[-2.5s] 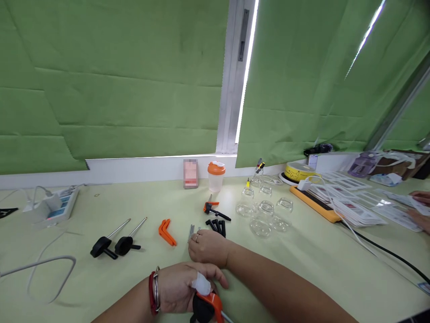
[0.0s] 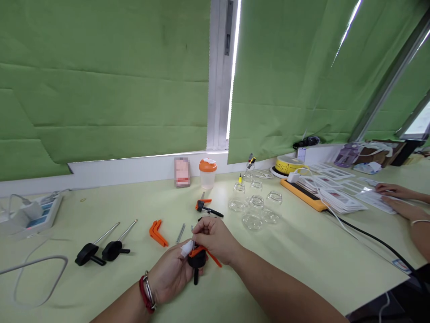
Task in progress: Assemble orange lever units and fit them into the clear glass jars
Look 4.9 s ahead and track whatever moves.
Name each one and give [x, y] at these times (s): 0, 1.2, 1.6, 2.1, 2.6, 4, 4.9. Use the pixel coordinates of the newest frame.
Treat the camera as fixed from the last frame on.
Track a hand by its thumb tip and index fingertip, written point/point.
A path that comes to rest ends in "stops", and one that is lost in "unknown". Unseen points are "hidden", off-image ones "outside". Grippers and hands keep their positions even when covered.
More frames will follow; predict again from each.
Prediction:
black pump head with orange lever and metal tube: [197, 258] [194, 259] [196, 258] [202, 265] [196, 257] [177, 233] [175, 234]
left hand: [199, 238]/[203, 245] [193, 232]/[202, 240] [199, 244]/[207, 239] [209, 274]/[214, 249] [208, 271]/[213, 250] [184, 228]/[184, 226] [192, 241]/[185, 227]
right hand: [195, 238]/[196, 234] [190, 253]/[187, 255] [198, 274]/[192, 264] [198, 274]/[191, 274] [196, 277]/[190, 268] [208, 237]/[206, 237] [202, 239]/[195, 240]

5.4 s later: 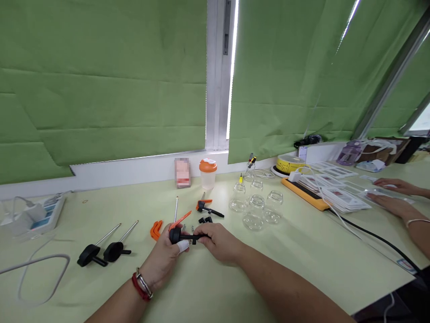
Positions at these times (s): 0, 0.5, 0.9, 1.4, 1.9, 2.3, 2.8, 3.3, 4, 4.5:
black pump head with orange lever and metal tube: [175, 235] [175, 233] [175, 227] [181, 224] [180, 226] [181, 230] [183, 234] [183, 236] [185, 269] [184, 269]
black plastic nozzle: [200, 237] [193, 242] [190, 240] [193, 248] [195, 253] [195, 254] [194, 254] [192, 254] [182, 262] [180, 258]
left hand: [190, 242]/[184, 227] [183, 236]/[178, 220] [184, 235]/[175, 213] [197, 255]/[181, 211] [199, 264]/[185, 214] [203, 266]/[186, 220] [204, 262]/[186, 220] [201, 263]/[187, 221] [188, 252]/[198, 246] [185, 248]/[196, 244]
right hand: [202, 239]/[195, 241] [198, 244]/[184, 239] [190, 242]/[184, 236] [191, 242]/[184, 242] [191, 245]/[184, 249] [191, 247]/[183, 250] [189, 246]/[182, 251] [190, 245]/[182, 250] [201, 239]/[198, 240] [200, 239]/[198, 242]

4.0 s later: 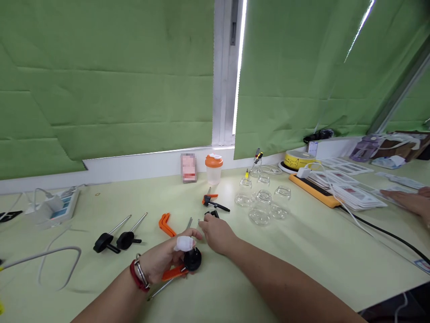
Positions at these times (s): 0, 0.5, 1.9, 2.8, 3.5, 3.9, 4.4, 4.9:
small metal pin: [201, 227] [203, 230] [193, 246] hidden hidden hidden hidden hidden
left hand: [195, 243]/[204, 238] [192, 240]/[202, 236] [194, 240]/[199, 245] [195, 245]/[198, 246] [194, 245]/[198, 244] [196, 245]/[200, 245] [195, 247]/[194, 249] [195, 247]/[194, 248]
right hand: [207, 232]/[204, 233] [206, 232]/[204, 235] [193, 252]/[194, 248] [193, 256]/[191, 254] [191, 260]/[194, 252] [192, 259]/[188, 253] [194, 258]/[190, 251] [195, 259]/[192, 250]

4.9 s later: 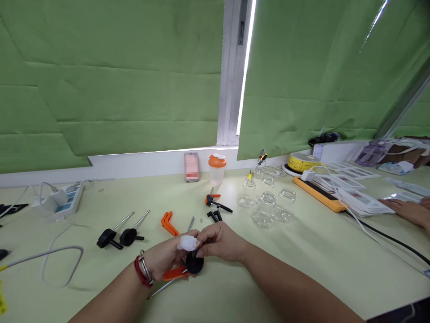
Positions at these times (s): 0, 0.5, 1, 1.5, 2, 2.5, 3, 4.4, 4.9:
left hand: [198, 247]/[197, 248] [199, 245]/[201, 247] [198, 245]/[201, 247] [198, 245]/[202, 246] [198, 244]/[206, 243] [198, 243]/[204, 244] [197, 242]/[208, 240] stops

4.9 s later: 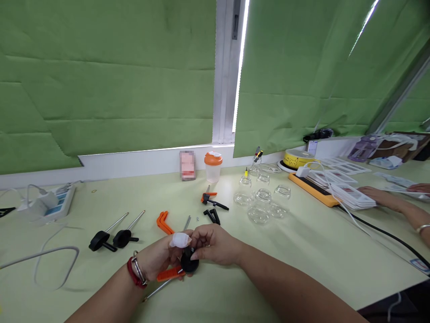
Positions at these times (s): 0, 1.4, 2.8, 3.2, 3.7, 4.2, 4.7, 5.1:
left hand: [192, 241]/[203, 241] [191, 239]/[201, 244] [191, 241]/[195, 247] [192, 241]/[196, 247] [193, 242]/[199, 243] [193, 242]/[198, 245] [193, 242]/[198, 244] [192, 243]/[200, 242]

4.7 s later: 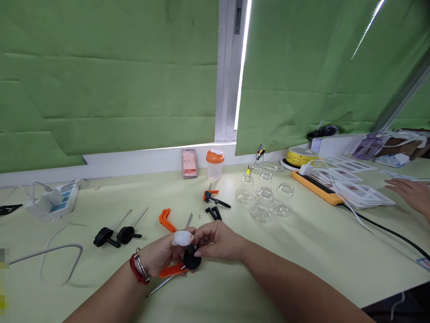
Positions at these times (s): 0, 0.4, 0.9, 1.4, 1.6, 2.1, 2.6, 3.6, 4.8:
black pump head with orange lever and metal tube: [192, 258] [192, 259] [192, 259] [192, 259] [193, 258] [197, 245] [199, 224] [184, 193] hidden
black plastic nozzle: [189, 249] [189, 250] [188, 250] [188, 248] [189, 245] [186, 230] [184, 237] [192, 197] hidden
left hand: [195, 239]/[200, 241] [195, 241]/[202, 239] [194, 242]/[205, 238] [193, 239]/[197, 245] [192, 233]/[197, 244] [184, 217]/[206, 226] [182, 245]/[200, 217] [156, 206]/[158, 215] [149, 226]/[149, 225]
right hand: [196, 259]/[193, 248] [196, 258]/[194, 250] [196, 255]/[194, 251] [197, 257]/[195, 249] [197, 254]/[195, 248] [199, 237]/[196, 229] [199, 235]/[179, 232] [204, 204]/[196, 199] unknown

